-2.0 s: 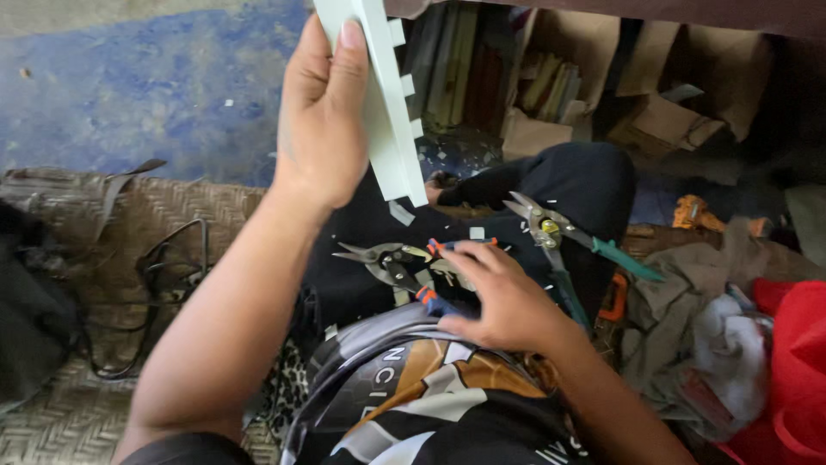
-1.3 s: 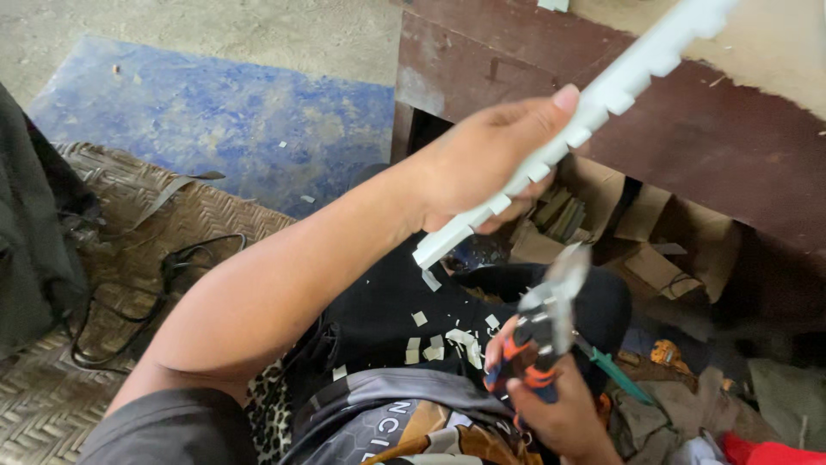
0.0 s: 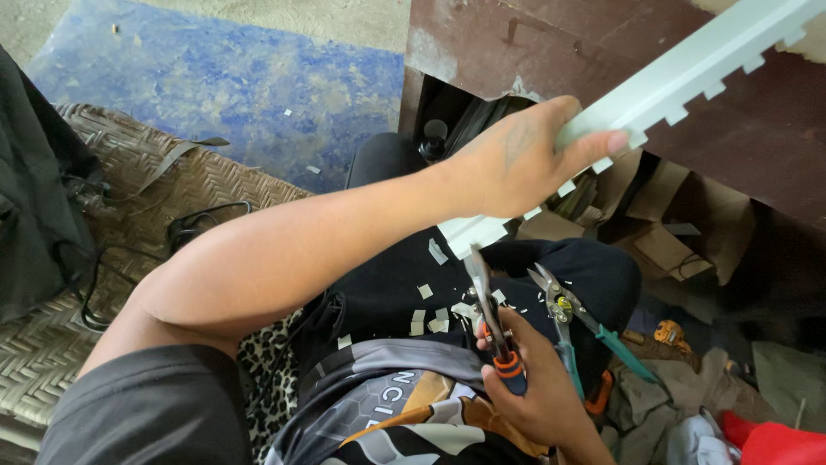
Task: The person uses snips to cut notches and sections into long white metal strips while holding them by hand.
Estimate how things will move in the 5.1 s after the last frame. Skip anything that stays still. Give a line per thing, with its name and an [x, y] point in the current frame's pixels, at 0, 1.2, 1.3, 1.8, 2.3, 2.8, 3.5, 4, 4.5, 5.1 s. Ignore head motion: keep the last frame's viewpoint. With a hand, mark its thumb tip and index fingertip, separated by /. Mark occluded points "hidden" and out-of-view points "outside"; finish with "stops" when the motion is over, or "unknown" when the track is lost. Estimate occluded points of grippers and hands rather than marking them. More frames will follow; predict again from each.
long white notched metal strip: [690, 71] [651, 282] [650, 286] [646, 285] [650, 289] [662, 215] [676, 137] [660, 161] [618, 94] [479, 78]
orange and blue handled snips: [494, 327] [499, 341] [499, 342] [492, 333] [495, 328] [492, 352] [506, 337] [510, 338] [523, 318] [502, 319]
left hand: [621, 145]/[574, 143] [569, 286]/[564, 262] [568, 290]/[565, 259] [557, 288]/[552, 253] [553, 284]/[542, 246] [596, 249]/[620, 235] [626, 194]/[646, 155] [584, 246]/[649, 188] [554, 164]/[575, 90] [508, 116]/outside
right hand: [484, 370]/[482, 323] [500, 397]/[484, 331] [497, 395]/[482, 328] [490, 384]/[472, 335] [491, 366]/[483, 334] [489, 401]/[494, 321] [500, 377]/[508, 306] [512, 372]/[498, 318] [510, 354]/[526, 288] [484, 376]/[490, 318]

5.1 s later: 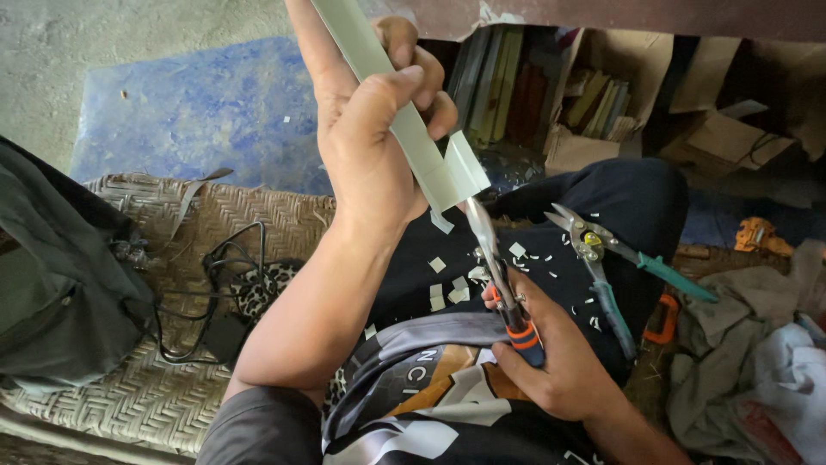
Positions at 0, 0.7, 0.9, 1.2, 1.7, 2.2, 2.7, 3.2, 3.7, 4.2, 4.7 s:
long white notched metal strip: [365, 54] [389, 81] [389, 83] [383, 88] [375, 91] [384, 94] [388, 96] [389, 99] [421, 73] [415, 95] [425, 100]
orange and blue handled snips: [503, 287] [493, 291] [492, 292] [489, 289] [483, 286] [484, 286] [484, 290] [487, 294] [498, 296] [484, 296] [482, 290]
left hand: [406, 87]/outside [433, 113]/outside [434, 121]/outside [425, 122]/[344, 5] [416, 131]/[349, 17] [425, 141]/[336, 16] [429, 143]/[363, 27] [383, 108]/[373, 34] [434, 88]/[412, 11] [365, 35]/[411, 52] [374, 56]/[429, 71]
right hand: [497, 350]/[492, 289] [491, 354]/[475, 299] [491, 356]/[475, 308] [489, 344]/[469, 295] [486, 346]/[468, 312] [479, 345]/[460, 290] [480, 344]/[464, 295] [482, 348]/[467, 301] [484, 359]/[471, 296] [476, 361]/[464, 291] [475, 345]/[462, 297]

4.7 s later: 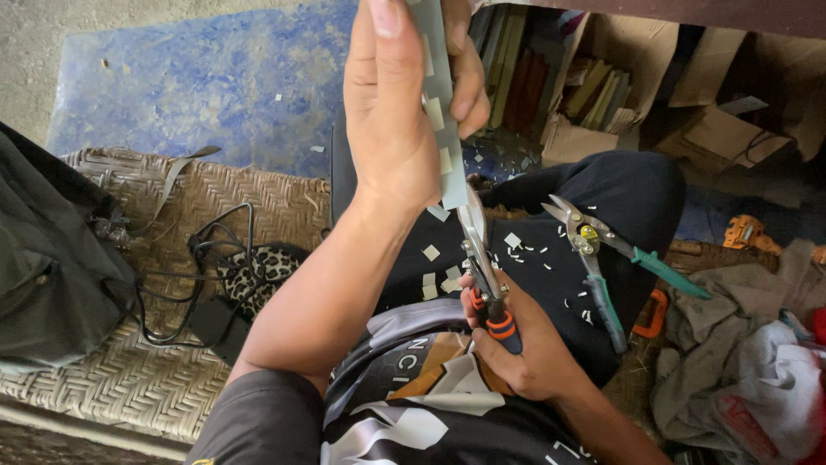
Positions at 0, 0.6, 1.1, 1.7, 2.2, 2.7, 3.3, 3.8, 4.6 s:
long white notched metal strip: [438, 71] [428, 80] [429, 85] [429, 78] [456, 54] outside [619, 24] [620, 37] outside
orange and blue handled snips: [484, 278] [483, 273] [481, 270] [478, 269] [505, 265] [487, 282] [477, 287] [471, 286] [472, 282]
left hand: [383, 18]/[443, 38] [368, 42]/[433, 45] [377, 55]/[424, 8] [375, 52]/outside outside outside [572, 89]/outside [564, 111]/[635, 9] [540, 37]/[550, 37]
right hand: [475, 334]/[463, 285] [477, 339]/[463, 275] [470, 320]/[463, 286] [472, 329]/[459, 300] [494, 338]/[472, 271] [484, 347]/[467, 299] [480, 347]/[469, 268] [480, 343]/[466, 259] [473, 342]/[454, 286]

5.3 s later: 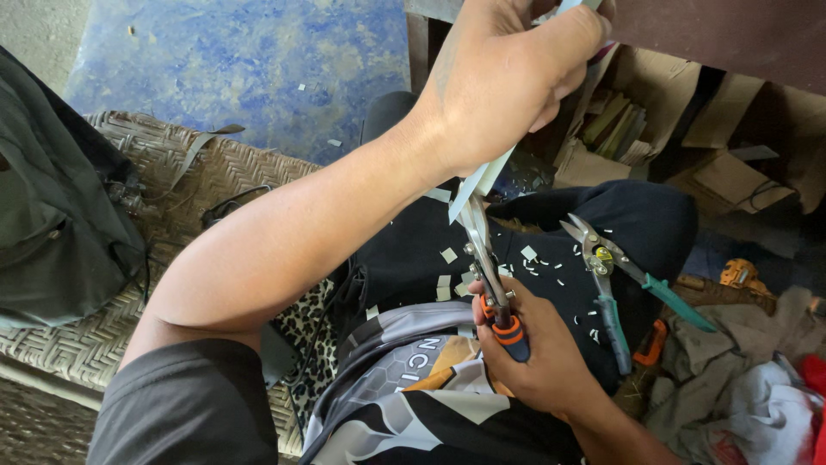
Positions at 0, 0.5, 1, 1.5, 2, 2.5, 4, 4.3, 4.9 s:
long white notched metal strip: [561, 19] [513, 60] outside outside outside [430, 2] [468, 21] [431, 7] [410, 37]
orange and blue handled snips: [492, 284] [504, 279] [510, 257] [509, 259] [510, 259] [508, 258] [462, 284] stops
teal handled snips: [616, 271] [616, 271] [616, 271] [616, 271] [616, 271] [616, 271] [631, 278] [544, 267] [513, 265]
left hand: [595, 26]/[602, 39] outside [484, 9]/outside [484, 33]/outside [484, 36]/outside [481, 42]/outside [480, 71]/[474, 8] [435, 82]/[460, 53] [444, 117]/[457, 78]
right hand: [481, 332]/[472, 291] [483, 341]/[479, 295] [484, 339]/[481, 272] [481, 337]/[479, 273] [490, 343]/[483, 266] [490, 340]/[478, 282] [606, 314]/[643, 265] [536, 316]/[526, 270] [509, 318]/[506, 277]

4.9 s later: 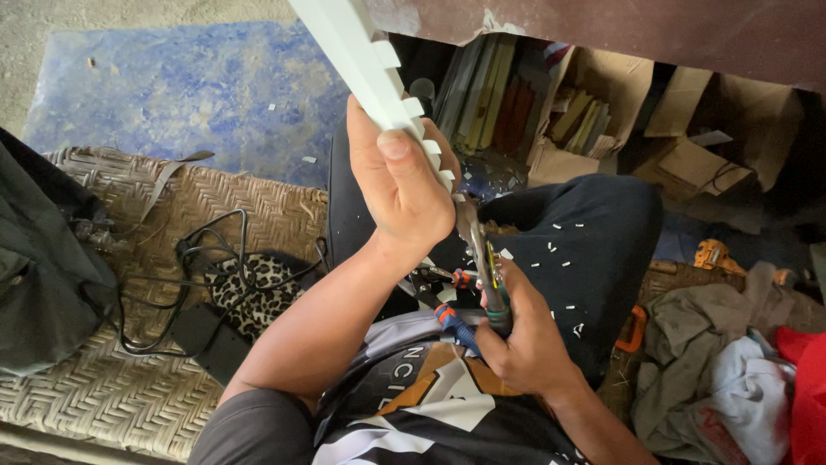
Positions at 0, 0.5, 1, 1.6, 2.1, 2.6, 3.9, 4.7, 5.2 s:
long white notched metal strip: [357, 62] [349, 67] [342, 67] [352, 68] [348, 70] [347, 65] [337, 69] stops
left hand: [397, 136]/[409, 96] [395, 144]/[397, 85] [398, 145]/[397, 92] [419, 170]/[425, 126] [426, 176]/[428, 137] [402, 159]/[414, 130] [413, 153]/[409, 114] [428, 170]/[419, 134] [426, 172]/[425, 147]
right hand: [487, 320]/[481, 281] [485, 320]/[482, 287] [485, 315]/[477, 281] [488, 320]/[481, 284] [490, 321]/[491, 294] [492, 311]/[487, 275] [480, 301]/[480, 279] [483, 309]/[480, 280] [482, 309]/[481, 284]

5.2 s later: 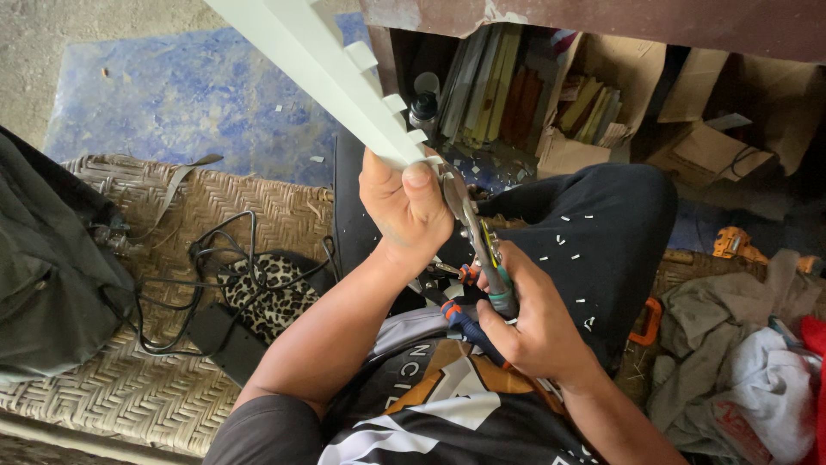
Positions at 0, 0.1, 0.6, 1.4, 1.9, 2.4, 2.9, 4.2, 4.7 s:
long white notched metal strip: [320, 67] [324, 68] [289, 59] [310, 67] [302, 66] [312, 67] [312, 70] [275, 71] [275, 70]
left hand: [419, 168]/[420, 142] [424, 165]/[424, 144] [360, 123]/[372, 95] [399, 147]/[399, 116] [397, 147]/[396, 122] [417, 163]/[413, 134] [418, 163]/[414, 138] [368, 150]/[381, 126] [375, 150]/[387, 126]
right hand: [484, 304]/[483, 279] [483, 294]/[477, 260] [476, 283]/[475, 265] [480, 297]/[477, 261] [476, 280]/[476, 264] [481, 296]/[480, 270] [479, 297]/[477, 271] [476, 299]/[471, 269] [471, 295]/[468, 268]

